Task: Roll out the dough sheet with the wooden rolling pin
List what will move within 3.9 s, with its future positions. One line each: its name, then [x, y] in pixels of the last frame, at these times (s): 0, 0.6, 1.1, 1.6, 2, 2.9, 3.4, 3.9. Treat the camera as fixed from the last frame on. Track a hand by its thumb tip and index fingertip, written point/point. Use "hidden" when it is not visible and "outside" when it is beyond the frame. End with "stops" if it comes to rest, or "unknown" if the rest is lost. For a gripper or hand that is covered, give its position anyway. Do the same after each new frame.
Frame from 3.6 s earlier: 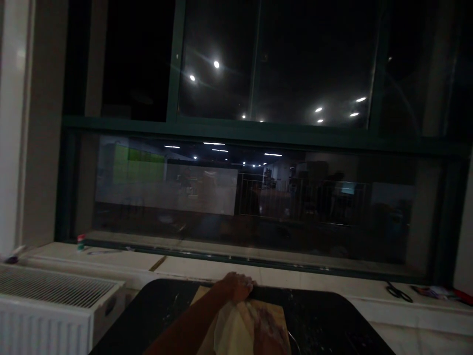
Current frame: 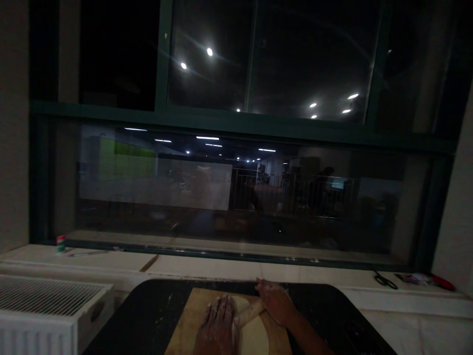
wooden rolling pin: [249, 314] [254, 318] [250, 317] [258, 339] [252, 312] [258, 341] [259, 329] outside
left hand: [229, 319]/[231, 301] [232, 321]/[239, 304] [231, 312]/[233, 294] [238, 329]/[244, 310] [232, 306]/[236, 297] [239, 319]/[246, 300] [241, 314]/[244, 292] [239, 348]/[254, 325]
right hand: [262, 291]/[256, 289] [269, 301]/[259, 291] [259, 294]/[253, 289] [282, 340]/[269, 320] [258, 288]/[251, 283] [279, 330]/[268, 311] unknown

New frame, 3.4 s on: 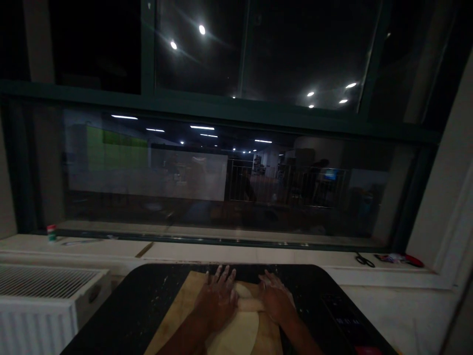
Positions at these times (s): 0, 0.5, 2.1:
wooden rolling pin: [249, 305] [248, 330] [242, 285]
left hand: [233, 293]/[236, 274] [230, 320]/[244, 301] [224, 280]/[230, 271]

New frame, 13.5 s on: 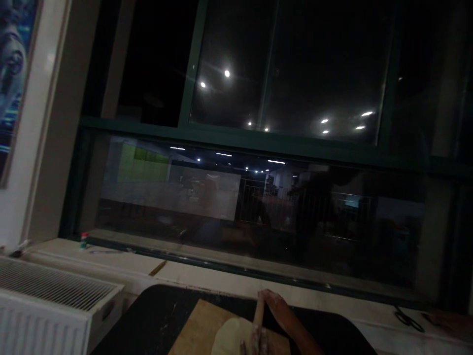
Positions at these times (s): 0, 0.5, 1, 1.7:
wooden rolling pin: [258, 319] [247, 313] [268, 329] [251, 329]
right hand: [263, 290]/[254, 297] [235, 288]/[236, 294] unknown

